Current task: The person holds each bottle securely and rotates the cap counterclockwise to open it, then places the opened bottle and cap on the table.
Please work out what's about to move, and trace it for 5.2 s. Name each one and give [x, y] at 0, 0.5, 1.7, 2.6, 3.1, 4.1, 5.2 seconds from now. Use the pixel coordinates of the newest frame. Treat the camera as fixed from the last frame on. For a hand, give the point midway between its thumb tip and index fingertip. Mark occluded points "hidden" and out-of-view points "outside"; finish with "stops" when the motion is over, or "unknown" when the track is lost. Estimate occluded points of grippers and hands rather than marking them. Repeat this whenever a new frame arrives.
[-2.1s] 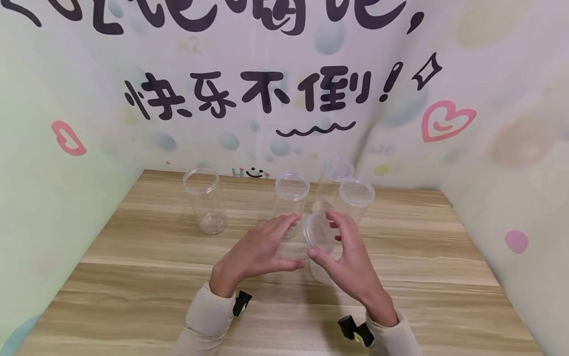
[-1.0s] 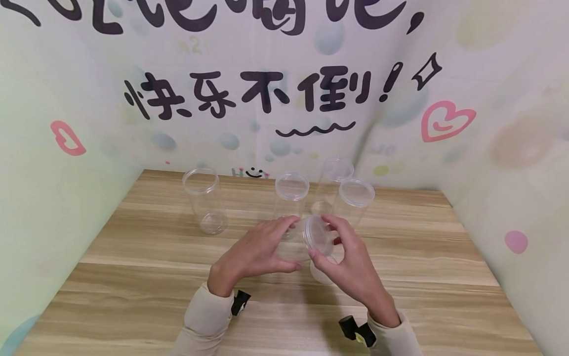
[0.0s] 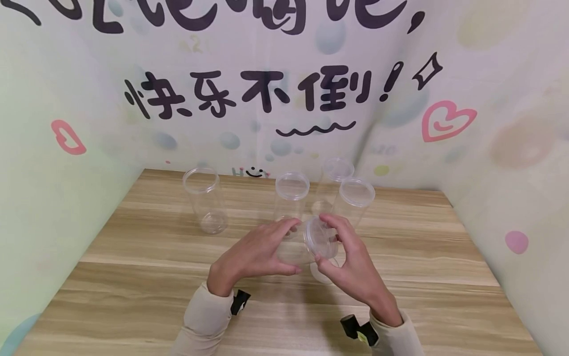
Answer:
clear plastic jar: [289, 246] [285, 243] [252, 209] [252, 200] stops
clear round lid: [320, 239] [328, 236] [333, 231] [347, 239] [353, 242] [358, 245] [361, 248]
left hand: [299, 246] [296, 243] [257, 211] [251, 196] [248, 194] [242, 218] [277, 214]
right hand: [319, 236] [324, 232] [330, 229] [343, 235] [348, 238] [353, 241] [354, 242]

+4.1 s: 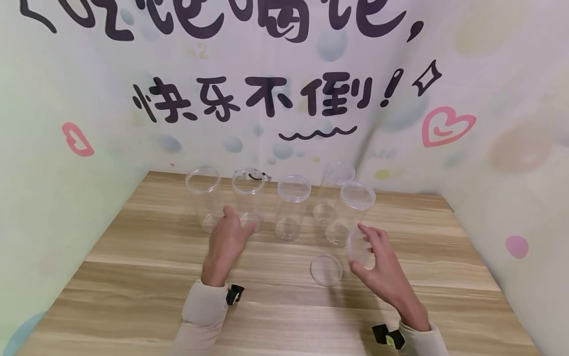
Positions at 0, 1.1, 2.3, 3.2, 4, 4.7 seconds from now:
clear round lid: [358, 247] [361, 250] [362, 254] [359, 256] [356, 258] [359, 261]
left hand: [245, 219] [279, 216] [289, 206] stops
right hand: [353, 243] [354, 244] [353, 249] [351, 251] [350, 256] [353, 258]

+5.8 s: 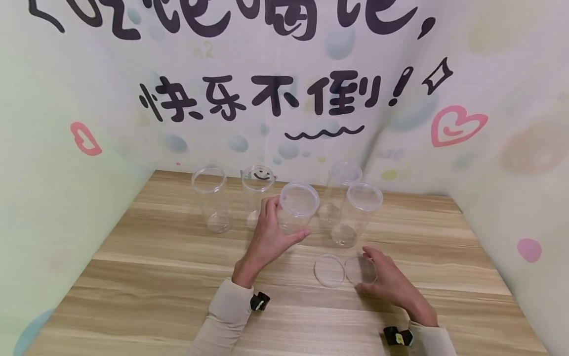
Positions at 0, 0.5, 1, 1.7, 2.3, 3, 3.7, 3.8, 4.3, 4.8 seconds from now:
clear plastic jar: [294, 221] [293, 220] [296, 222] [305, 228] [308, 235] [306, 238] stops
clear round lid: [300, 200] [299, 199] [304, 202] [320, 213] [330, 226] [331, 229] [332, 229] [333, 229] [332, 227] [336, 233]
left hand: [296, 215] [295, 214] [298, 214] [309, 223] [316, 228] [319, 235] stops
right hand: [359, 267] [358, 267] [363, 244] [333, 227] [326, 221] [323, 225] [328, 228] [327, 228] [333, 224] [331, 226]

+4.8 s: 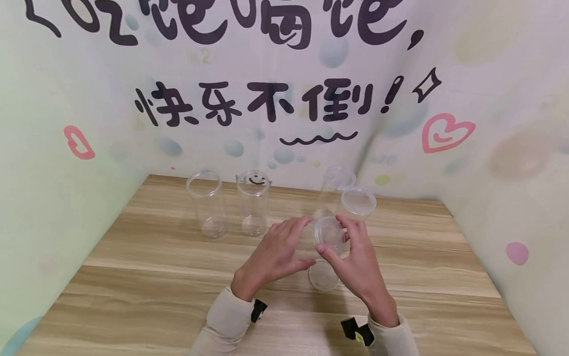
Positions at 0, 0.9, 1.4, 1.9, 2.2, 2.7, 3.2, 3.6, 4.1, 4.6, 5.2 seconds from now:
clear plastic jar: [301, 244] [299, 244] [298, 244] [298, 244] [299, 245] [300, 245] [300, 245] [299, 247] [295, 244] [292, 235] [296, 225]
clear round lid: [330, 236] [328, 236] [326, 235] [327, 235] [330, 238] [329, 238] [329, 237] [330, 239] [331, 237] [338, 237] [347, 244]
left hand: [312, 240] [311, 241] [310, 240] [308, 239] [310, 241] [310, 241] [311, 242] [311, 243] [309, 242] [298, 229] [299, 221]
right hand: [326, 230] [326, 233] [324, 233] [328, 234] [325, 233] [323, 232] [324, 234] [325, 236] [327, 234] [333, 233] [341, 241]

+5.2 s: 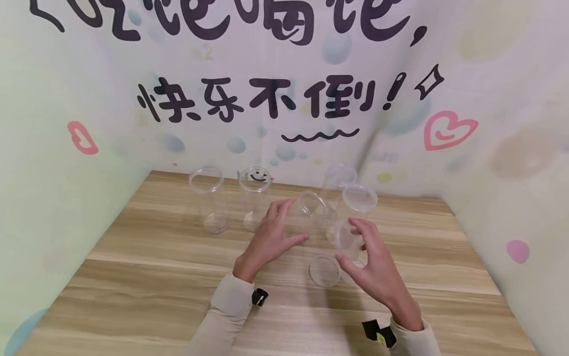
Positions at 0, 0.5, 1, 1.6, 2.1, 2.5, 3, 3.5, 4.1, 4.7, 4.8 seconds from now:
clear plastic jar: [297, 222] [293, 214] [290, 211] stops
clear round lid: [349, 240] [358, 244] [365, 245] [369, 246] [372, 248] [373, 248] [372, 251] [376, 255] [380, 259] stops
left hand: [301, 218] [292, 207] [282, 211] [298, 239] [322, 233] [333, 221] [347, 214] [354, 212] [351, 211] [357, 214] [357, 216]
right hand: [342, 238] [352, 239] [358, 240] [361, 242] [361, 242] [362, 244] [365, 248] [369, 250] [375, 253] stops

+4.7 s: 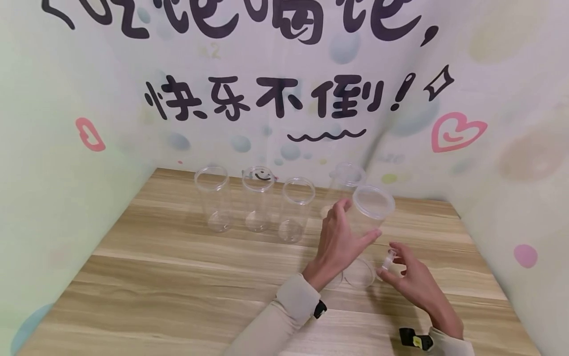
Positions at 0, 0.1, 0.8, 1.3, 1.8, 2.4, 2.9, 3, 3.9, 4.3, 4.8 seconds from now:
clear round lid: [389, 261] [388, 262] [388, 269] [388, 275] [389, 276] stops
clear plastic jar: [360, 225] [360, 227] [336, 224] [312, 222] [294, 218] [291, 217] [297, 218] [301, 219] [316, 237] [315, 239] [308, 242]
clear round lid: [373, 202] [375, 203] [349, 198] [321, 194] [299, 189] [298, 191] [307, 199] [313, 203] [342, 228] [342, 230] [338, 235]
left hand: [363, 216] [363, 217] [340, 216] [313, 211] [298, 205] [295, 206] [303, 212] [306, 214] [325, 232] [324, 236] [320, 239]
right hand: [381, 255] [380, 257] [383, 261] [388, 268] [386, 276] [385, 270] [385, 235] [382, 228] [337, 225] [335, 227] [329, 236]

